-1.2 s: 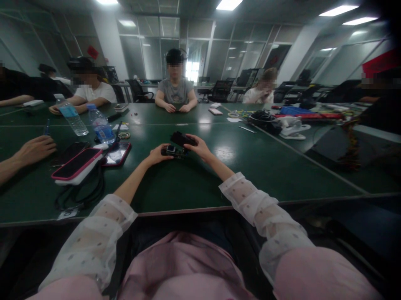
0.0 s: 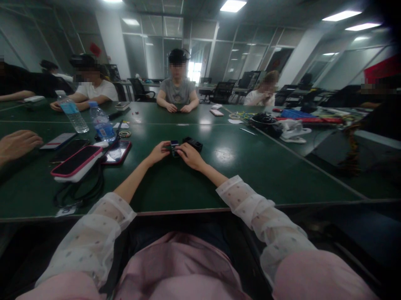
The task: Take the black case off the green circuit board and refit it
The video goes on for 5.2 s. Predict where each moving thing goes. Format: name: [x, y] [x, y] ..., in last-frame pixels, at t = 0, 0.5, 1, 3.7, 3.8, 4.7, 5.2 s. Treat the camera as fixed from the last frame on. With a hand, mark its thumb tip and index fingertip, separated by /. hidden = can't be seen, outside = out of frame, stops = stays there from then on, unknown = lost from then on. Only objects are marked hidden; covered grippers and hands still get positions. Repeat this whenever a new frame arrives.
black plastic case: [193, 145] [189, 145] [190, 143] [286, 160] stops
green circuit board: [174, 148] [175, 149] [175, 149] [184, 147] [185, 147] [200, 142] [296, 145]
right hand: [179, 151]/[176, 148] [192, 150]/[191, 141] [190, 148]/[193, 140] [189, 146]/[183, 146] unknown

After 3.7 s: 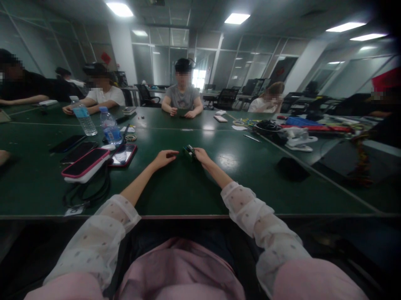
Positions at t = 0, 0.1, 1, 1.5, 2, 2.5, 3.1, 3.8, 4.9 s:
black plastic case: [291, 169] [291, 169] [291, 169] [291, 169] [290, 167] [255, 158] [175, 154] [174, 155] [179, 156]
green circuit board: [189, 152] [190, 152] [204, 148] [302, 154] [304, 161] [263, 151] [179, 152] [180, 152] hidden
left hand: [176, 158]/[179, 153] [175, 158]/[179, 153] [174, 158]/[177, 152] [174, 158]/[177, 152] [173, 158]/[177, 153] [173, 158]/[176, 153] [178, 161]/[176, 149] [178, 162]/[176, 150] [174, 147]/[176, 149]

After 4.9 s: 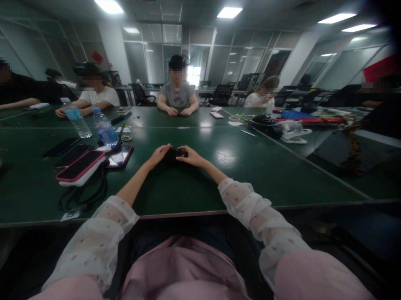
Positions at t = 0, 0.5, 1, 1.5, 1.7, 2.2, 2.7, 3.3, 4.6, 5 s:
black plastic case: [175, 154] [174, 154] [177, 152] [184, 141] [191, 139] [189, 146] [190, 146] [189, 146] [183, 148] [183, 147]
left hand: [170, 146]/[173, 148] [175, 161]/[173, 152] [175, 160]/[172, 152] [174, 160]/[172, 151] [174, 160]/[173, 151] [174, 160]/[173, 152] [173, 160]/[173, 151] [173, 160]/[174, 151] [173, 156]/[174, 149] [173, 161]/[174, 151]
right hand: [177, 159]/[177, 149] [179, 153]/[180, 155] [180, 158]/[180, 148] [186, 144]/[187, 138] [190, 142]/[195, 137] [190, 150]/[193, 143] [191, 145]/[194, 142] [189, 150]/[192, 143] [191, 141]/[189, 141] [189, 146]/[189, 142]

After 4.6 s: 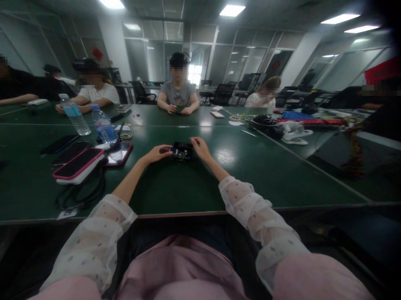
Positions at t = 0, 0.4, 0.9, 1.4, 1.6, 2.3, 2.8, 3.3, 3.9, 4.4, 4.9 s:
right hand: [191, 140]/[189, 140] [189, 145]/[189, 141] [187, 148]/[186, 141] [189, 150]/[186, 145] [189, 150]/[187, 144] [189, 150]/[189, 142] [189, 148]/[189, 142] [189, 145]/[188, 143] [190, 147]/[191, 139] [186, 148]/[186, 139] [184, 157]/[183, 146]

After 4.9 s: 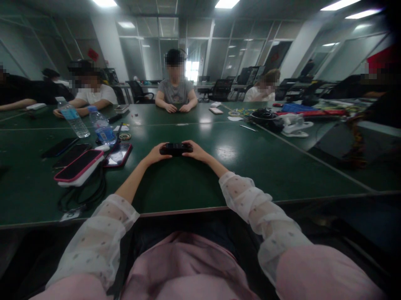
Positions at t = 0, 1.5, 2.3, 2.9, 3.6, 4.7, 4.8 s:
black plastic case: [176, 148] [188, 142] [180, 143] [177, 147] [177, 146] [184, 136] [188, 133]
right hand: [183, 155]/[182, 143] [191, 148]/[194, 139] [184, 148]/[186, 137] [183, 152]/[184, 141] [184, 152]/[183, 140] [187, 143]/[189, 134] [189, 141]/[193, 132]

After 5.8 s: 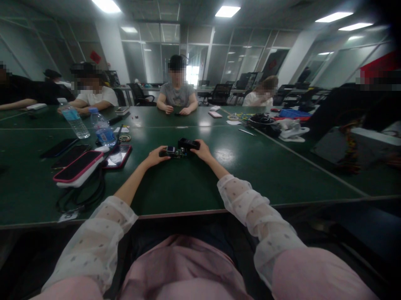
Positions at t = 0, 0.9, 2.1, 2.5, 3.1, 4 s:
black plastic case: [189, 144] [177, 149] [177, 151] [182, 142] [198, 143] [197, 143]
right hand: [191, 149]/[194, 141] [183, 155]/[183, 144] [182, 156]/[183, 146] [185, 149]/[188, 141] [197, 148]/[205, 142] [195, 145]/[207, 137]

